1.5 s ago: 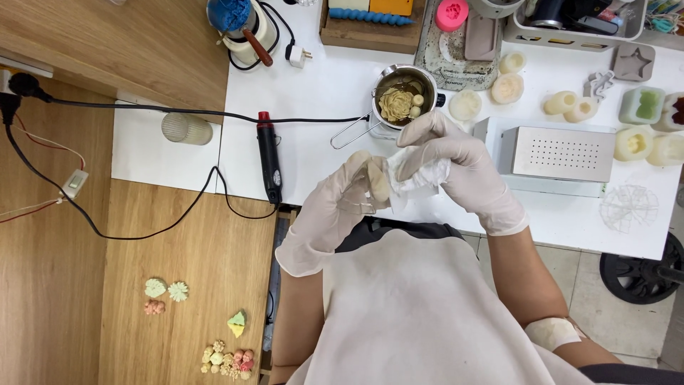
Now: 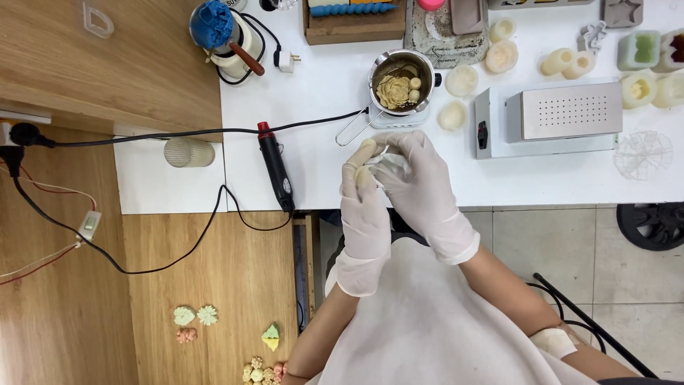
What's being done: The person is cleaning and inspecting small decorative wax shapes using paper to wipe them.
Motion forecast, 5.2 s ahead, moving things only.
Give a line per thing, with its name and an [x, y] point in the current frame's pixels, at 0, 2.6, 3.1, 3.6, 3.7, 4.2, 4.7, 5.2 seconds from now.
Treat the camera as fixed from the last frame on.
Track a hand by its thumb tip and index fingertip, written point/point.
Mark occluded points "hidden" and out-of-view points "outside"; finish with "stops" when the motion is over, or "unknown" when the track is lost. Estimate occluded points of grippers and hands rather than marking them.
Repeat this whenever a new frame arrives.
small clear plastic mold: [378, 167] outside [513, 110] [509, 107] [496, 106] [466, 106] [438, 106] [413, 107]
crumpled white tissue paper: [391, 169] [588, 122] [625, 116] [519, 110] [502, 106] [492, 116] [483, 125] [474, 134]
left hand: [366, 171]/[374, 147] outside [479, 86]/[512, 73] [505, 113]/[509, 88] [492, 112]/[491, 87] [440, 119]/[449, 107] [428, 131]/[435, 121] [393, 91]/[414, 80]
right hand: [375, 167]/[381, 140] [597, 91]/[593, 85] [601, 115]/[627, 85] [488, 120]/[510, 67] [474, 118]/[486, 81] [438, 142]/[440, 110] [432, 140]/[440, 106] [461, 131]/[471, 93]

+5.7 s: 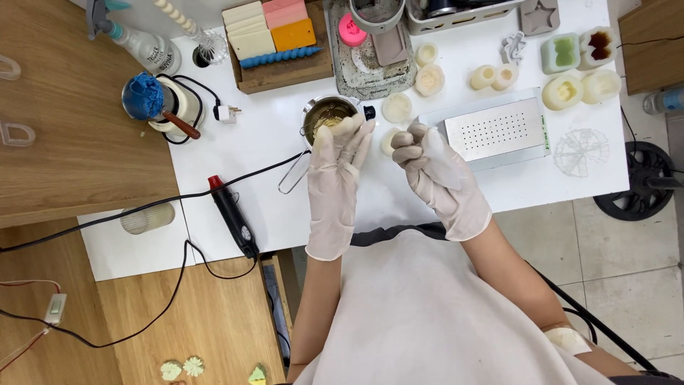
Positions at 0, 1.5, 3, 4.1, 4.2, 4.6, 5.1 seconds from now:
small clear plastic mold: [347, 139] [388, 178] [394, 178] [390, 175] [388, 177] [393, 178] [391, 171]
crumpled white tissue paper: [438, 158] [414, 163] [462, 152] [399, 168] [398, 170] [409, 174] [413, 163]
left hand: [323, 133]/[350, 119] [406, 171]/[393, 162] [427, 178]/[394, 140] [426, 188]/[386, 149] [424, 187]/[383, 157] [425, 188]/[391, 159] [423, 181]/[388, 145]
right hand: [429, 133]/[417, 132] [384, 177]/[400, 153] [452, 136]/[452, 102] [411, 169]/[392, 162] [410, 170]/[393, 165] [409, 171]/[396, 175] [417, 160]/[402, 150]

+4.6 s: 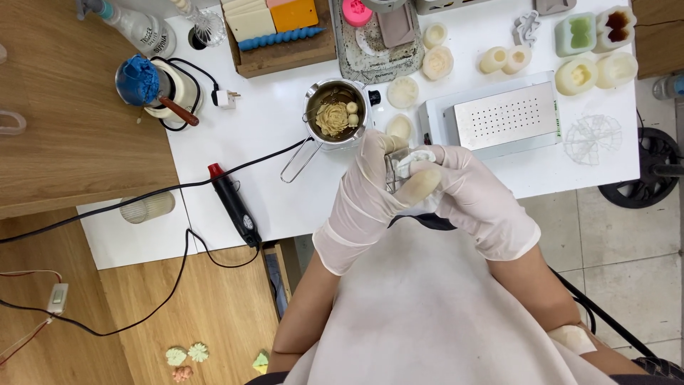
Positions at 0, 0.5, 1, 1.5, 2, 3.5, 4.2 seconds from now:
small clear plastic mold: [400, 170] [398, 163] [409, 167] [409, 163] [422, 162] [408, 164] [400, 180]
crumpled white tissue paper: [417, 166] [421, 154] [423, 161] [422, 160] [432, 167] [419, 200] [413, 192]
left hand: [434, 181]/[398, 150] [432, 173]/[396, 135] [437, 178]/[398, 114] [436, 177]/[399, 116] [438, 177]/[430, 104] [415, 192]/[410, 134] [402, 203]/[405, 154]
right hand: [416, 162]/[402, 166] [426, 151]/[409, 140] [426, 158]/[410, 135] [422, 155]/[408, 134] [430, 154]/[415, 128] [418, 184]/[441, 167] [401, 199]/[427, 183]

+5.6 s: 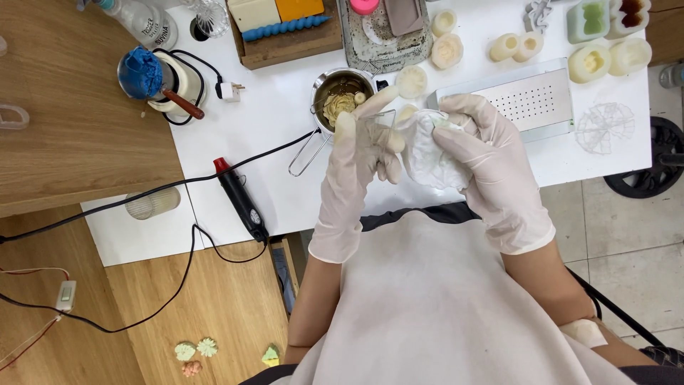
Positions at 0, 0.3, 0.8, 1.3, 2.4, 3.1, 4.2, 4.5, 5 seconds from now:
small clear plastic mold: [379, 134] [377, 137] [372, 141] [373, 145] [384, 152] [413, 163] [411, 162] [400, 171] [411, 163]
crumpled white tissue paper: [432, 150] [434, 150] [442, 152] [468, 139] [416, 165] [452, 162] [456, 174] [457, 164] [467, 155]
left hand: [332, 114]/[393, 96] [335, 114]/[400, 99] [332, 115]/[411, 122] [338, 119]/[403, 133] [359, 132]/[391, 105] [426, 163]/[425, 123] [412, 179]/[411, 133] [401, 173]/[399, 133] [425, 181]/[417, 140]
right hand: [442, 131]/[443, 105] [441, 142]/[441, 100] [459, 132]/[457, 114] [468, 124]/[470, 124] [401, 173]/[386, 151] [427, 166]/[414, 158] [418, 191]/[415, 171] [428, 171]/[432, 161] [431, 170]/[429, 150]

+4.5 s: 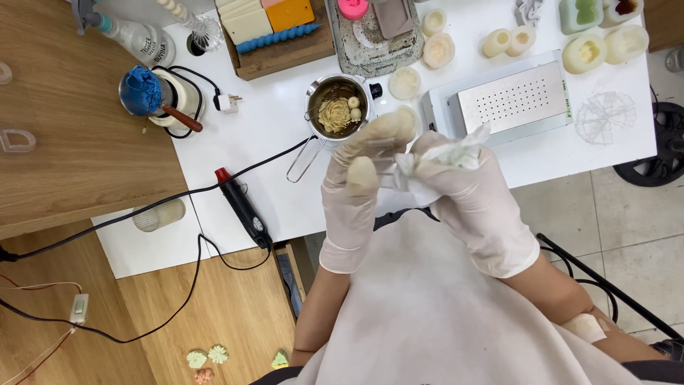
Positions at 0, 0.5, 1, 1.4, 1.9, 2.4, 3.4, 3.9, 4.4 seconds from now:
small clear plastic mold: [387, 171] [398, 163] [396, 167] [361, 155] [378, 153] [390, 152] [423, 134] [422, 137] [417, 151]
crumpled white tissue paper: [444, 163] [454, 152] [454, 153] [443, 148] [425, 146] [435, 148] [466, 147] [473, 149] [457, 149]
left hand: [387, 174]/[385, 134] [412, 180]/[402, 140] [411, 187]/[405, 149] [350, 161]/[369, 124] [383, 165]/[380, 125] [410, 169]/[385, 125] [408, 163]/[421, 134] [422, 167]/[433, 136] [431, 168]/[423, 118]
right hand: [416, 171]/[419, 160] [419, 169]/[416, 149] [417, 173]/[414, 155] [455, 120]/[440, 114] [432, 144]/[455, 142] [403, 166]/[421, 119] [411, 173]/[452, 96] [411, 166]/[474, 129] [434, 160]/[449, 116]

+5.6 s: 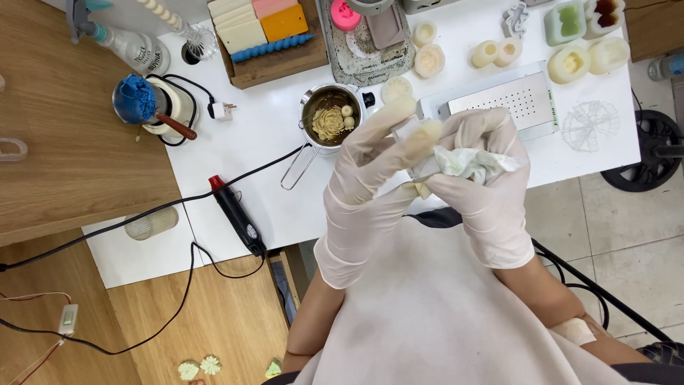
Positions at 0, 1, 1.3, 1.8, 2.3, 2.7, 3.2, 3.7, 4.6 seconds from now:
small clear plastic mold: [417, 148] [406, 172] [419, 181] [421, 186] [409, 184] [404, 188] [413, 188] [396, 180] [409, 185]
crumpled white tissue paper: [468, 164] [430, 170] [439, 180] [443, 181] [435, 176] [430, 175] [439, 165] [426, 159] [431, 175]
left hand: [443, 190]/[429, 140] [422, 197]/[403, 125] [428, 202]/[420, 150] [434, 201]/[427, 159] [431, 201]/[415, 159] [430, 201]/[414, 159] [428, 199]/[414, 156] [431, 196]/[388, 141] [421, 211]/[412, 147]
right hand: [431, 180]/[469, 148] [414, 184]/[434, 162] [419, 197]/[427, 169] [428, 197]/[437, 168] [423, 186]/[436, 164] [412, 190]/[430, 165] [422, 175]/[438, 159] [418, 169]/[426, 142] [417, 196]/[418, 159]

